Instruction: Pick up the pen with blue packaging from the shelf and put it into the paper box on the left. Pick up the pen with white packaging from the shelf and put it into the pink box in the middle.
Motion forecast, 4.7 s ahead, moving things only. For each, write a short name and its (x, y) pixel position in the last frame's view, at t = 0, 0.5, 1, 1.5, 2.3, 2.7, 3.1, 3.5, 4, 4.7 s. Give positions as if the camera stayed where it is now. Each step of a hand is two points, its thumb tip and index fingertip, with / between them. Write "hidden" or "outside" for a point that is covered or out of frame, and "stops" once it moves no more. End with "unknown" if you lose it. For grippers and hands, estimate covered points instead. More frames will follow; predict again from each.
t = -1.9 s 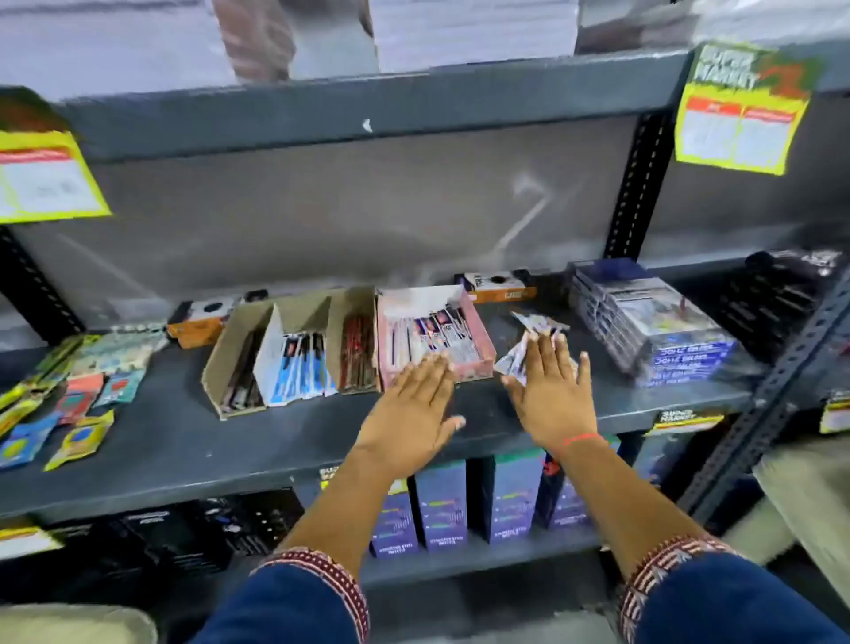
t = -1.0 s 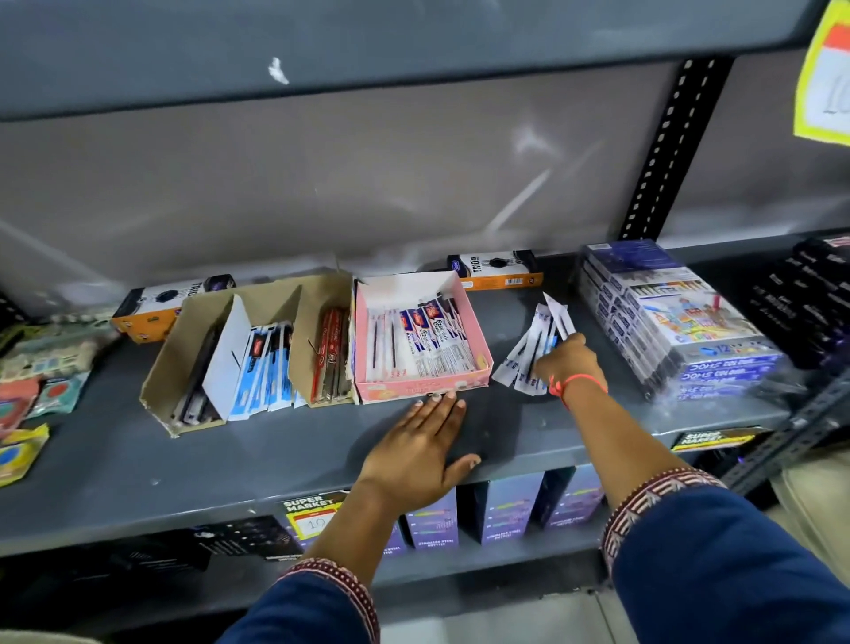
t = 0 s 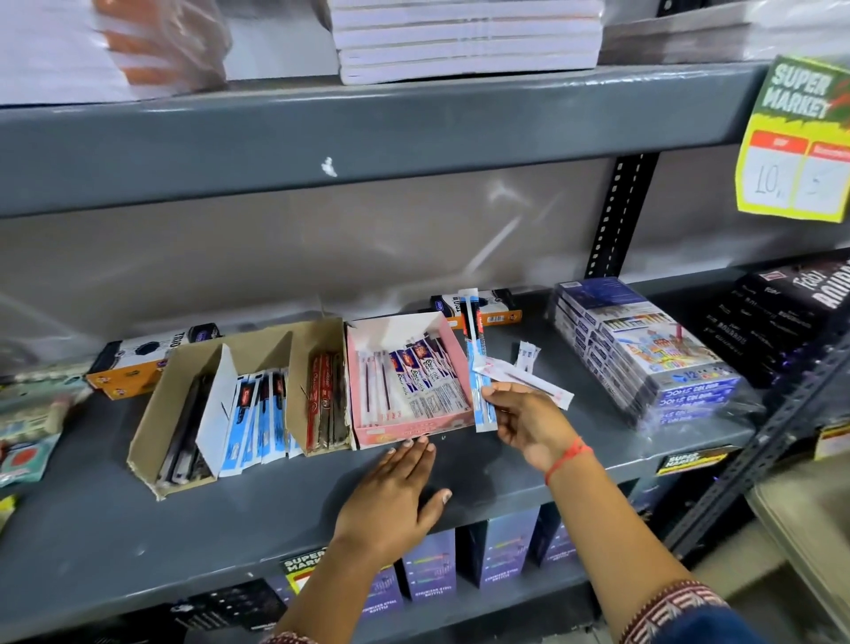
pen in blue packaging: (475, 360) (478, 361) (459, 350) (468, 353) (317, 365) (259, 395) (266, 404) (289, 411) (289, 411) hidden
left hand: (448, 484)/(435, 431) (447, 484)/(434, 431) (447, 485)/(434, 433) (445, 484)/(433, 432) (270, 515)/(256, 466) (245, 521)/(237, 470) (248, 536)/(243, 495) (249, 520)/(240, 469) (344, 507)/(329, 458) (457, 501)/(446, 464)
right hand: (479, 397)/(484, 394) (487, 374)/(499, 346) (462, 391)/(459, 388) (472, 394)/(466, 391) (312, 408)/(312, 404) (247, 424)/(243, 405) (263, 416)/(265, 414) (268, 403)/(262, 402) (473, 408)/(470, 390) (544, 398)/(539, 388)

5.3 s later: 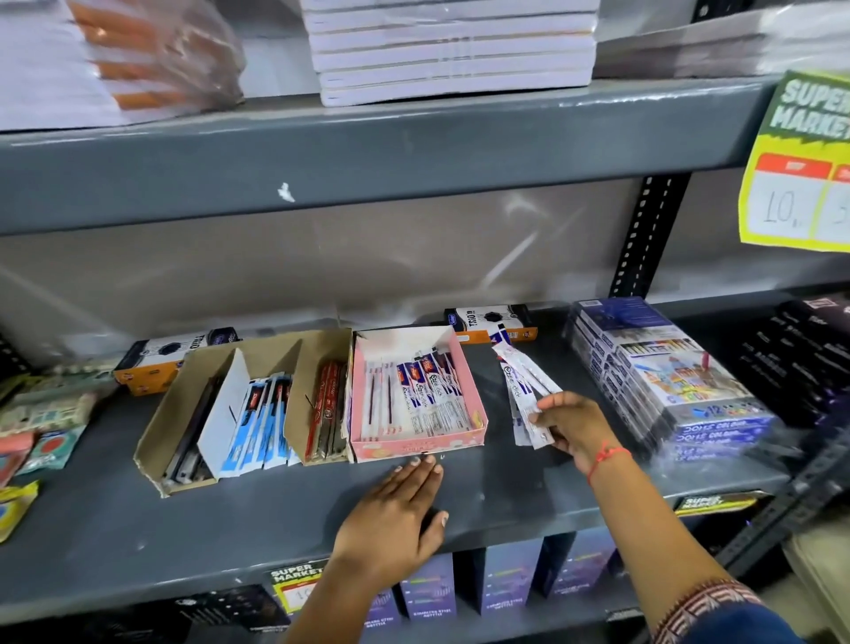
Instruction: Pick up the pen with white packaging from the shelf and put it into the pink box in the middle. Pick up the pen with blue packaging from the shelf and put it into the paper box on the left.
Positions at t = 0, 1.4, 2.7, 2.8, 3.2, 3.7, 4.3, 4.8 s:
pen in white packaging: (523, 390) (442, 352) hidden hidden hidden hidden hidden hidden
pen in blue packaging: (518, 412) (518, 412) (518, 412) (518, 412) (510, 390) (527, 390) (459, 352) (428, 353)
left hand: (443, 533)/(438, 494) (411, 501)/(410, 454) stops
right hand: (529, 425)/(540, 407) (441, 407)/(435, 393) (491, 372)/(474, 375) (525, 383)/(517, 381) (532, 412)/(526, 404) (552, 418)/(540, 401) (471, 393)/(471, 380) (443, 395)/(445, 377)

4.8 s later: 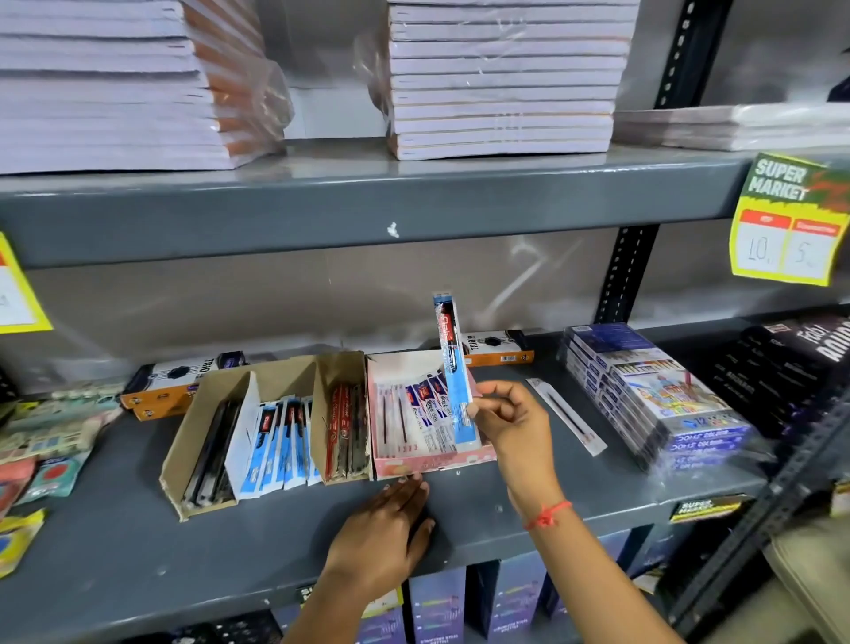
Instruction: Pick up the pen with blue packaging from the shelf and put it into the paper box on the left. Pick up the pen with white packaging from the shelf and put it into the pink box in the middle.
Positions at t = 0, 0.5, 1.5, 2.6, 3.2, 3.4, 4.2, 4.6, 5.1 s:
pen in blue packaging: (456, 370) (279, 426) (216, 448) hidden hidden hidden hidden hidden hidden
pen in white packaging: (567, 416) (567, 416) (567, 416) (561, 404) (552, 397) (524, 391) (455, 384) (461, 384) (449, 404)
left hand: (432, 513)/(429, 470) (312, 534)/(304, 491) (279, 549)/(269, 503) (474, 514)/(464, 463) (473, 519)/(462, 466) (472, 517)/(460, 467) (390, 527)/(373, 477) (372, 523)/(359, 475) (373, 528)/(360, 475)
right hand: (468, 409)/(473, 392) (340, 450)/(321, 443) (290, 431)/(289, 429) (577, 432)/(574, 413) (576, 421)/(567, 397) (540, 424)/(524, 409) (460, 416)/(455, 406) (477, 399)/(465, 384) (469, 407)/(455, 403)

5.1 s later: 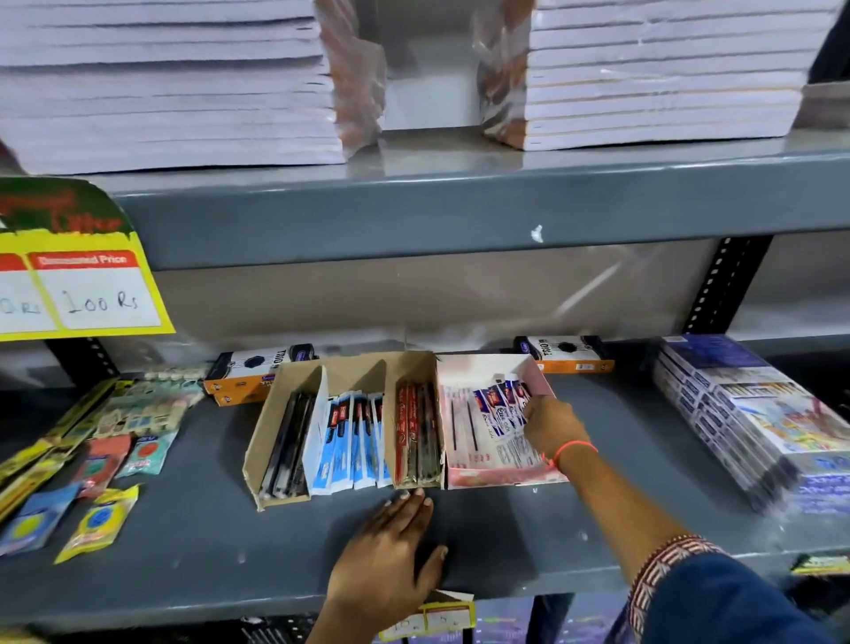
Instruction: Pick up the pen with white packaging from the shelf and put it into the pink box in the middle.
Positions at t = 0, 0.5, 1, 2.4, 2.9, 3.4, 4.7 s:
left hand: (446, 542)/(430, 483) (446, 569)/(435, 525) (444, 541)/(432, 482) (444, 539)/(432, 481) (444, 539)/(432, 481) (444, 540)/(432, 484) (380, 550)/(372, 539)
right hand: (547, 420)/(528, 413) (473, 441)/(478, 431) (497, 443)/(492, 414) (472, 439)/(469, 418) (489, 440)/(508, 412) (466, 443)/(492, 424) (325, 465)/(313, 408)

